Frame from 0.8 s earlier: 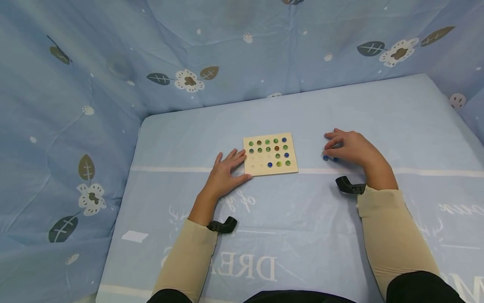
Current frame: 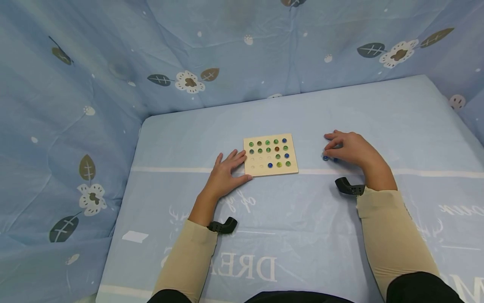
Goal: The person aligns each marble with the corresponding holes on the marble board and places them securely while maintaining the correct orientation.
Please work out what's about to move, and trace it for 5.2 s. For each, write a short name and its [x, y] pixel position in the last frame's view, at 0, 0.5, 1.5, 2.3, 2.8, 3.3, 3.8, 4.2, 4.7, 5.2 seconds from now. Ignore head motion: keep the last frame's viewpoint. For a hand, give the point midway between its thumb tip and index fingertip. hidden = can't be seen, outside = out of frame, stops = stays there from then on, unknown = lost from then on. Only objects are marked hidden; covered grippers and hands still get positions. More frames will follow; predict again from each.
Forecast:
green glass marble: hidden hidden [324, 151] [323, 150] [322, 148] [291, 151] [271, 156] stops
right hand: [323, 153] [323, 153] [322, 153] [321, 152] [319, 149] [288, 152] [267, 159] stops

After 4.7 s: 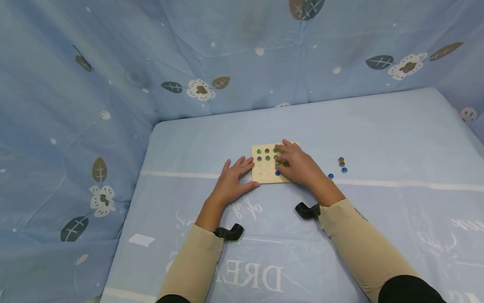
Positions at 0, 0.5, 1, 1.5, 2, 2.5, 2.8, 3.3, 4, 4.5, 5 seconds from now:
right hand: [273, 165] [274, 165] [286, 160] [317, 148] [338, 153] [341, 158] [340, 160] [341, 160] [332, 157] [326, 157] [329, 160]

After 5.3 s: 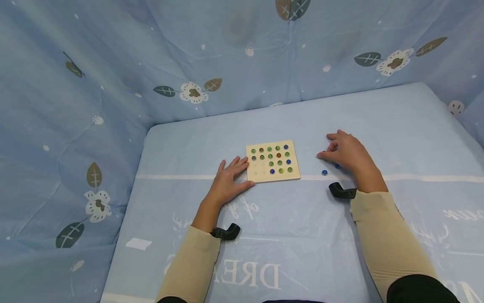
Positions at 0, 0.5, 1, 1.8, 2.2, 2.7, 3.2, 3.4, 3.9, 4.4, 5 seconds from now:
amber glass marble: hidden [318, 155] [316, 153] [268, 157] [256, 162] [261, 162] stops
right hand: [323, 158] [319, 155] [315, 152] [265, 158] [254, 164] [257, 164] [259, 165] [260, 165] [266, 161] [291, 149] [324, 160]

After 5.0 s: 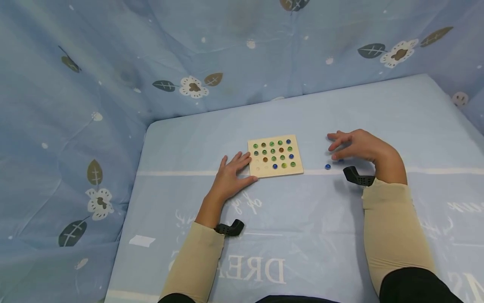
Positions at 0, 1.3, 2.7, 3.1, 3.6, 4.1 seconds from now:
blue glass marble: [327, 167] [320, 165] [282, 148] [261, 156] [256, 159] [256, 159]
right hand: [328, 155] [318, 168] [279, 151] [258, 159] [253, 161] [253, 161]

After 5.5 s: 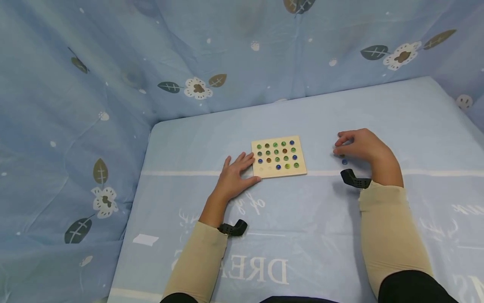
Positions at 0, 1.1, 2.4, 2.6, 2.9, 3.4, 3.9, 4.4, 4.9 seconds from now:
brown glass marble: [342, 156] [339, 152] [336, 151] [336, 151] [336, 151] [323, 146] [280, 156] [269, 165] [270, 166]
right hand: [332, 149] [337, 152] [333, 153] [333, 153] [333, 153] [320, 148] [277, 159] [266, 168] [266, 168]

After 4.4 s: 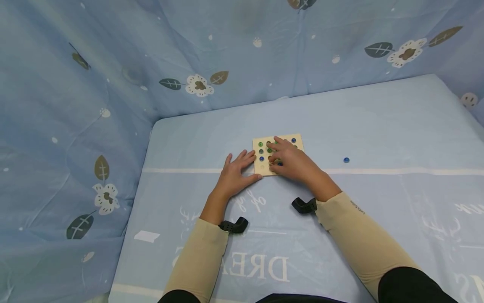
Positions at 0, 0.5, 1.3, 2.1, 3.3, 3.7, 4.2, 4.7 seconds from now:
blue glass marble: [346, 160] [346, 160] [346, 160] [346, 160] [346, 157] [342, 150] stops
right hand: [268, 166] [267, 167] [271, 164] [326, 150] [344, 158] [340, 152] stops

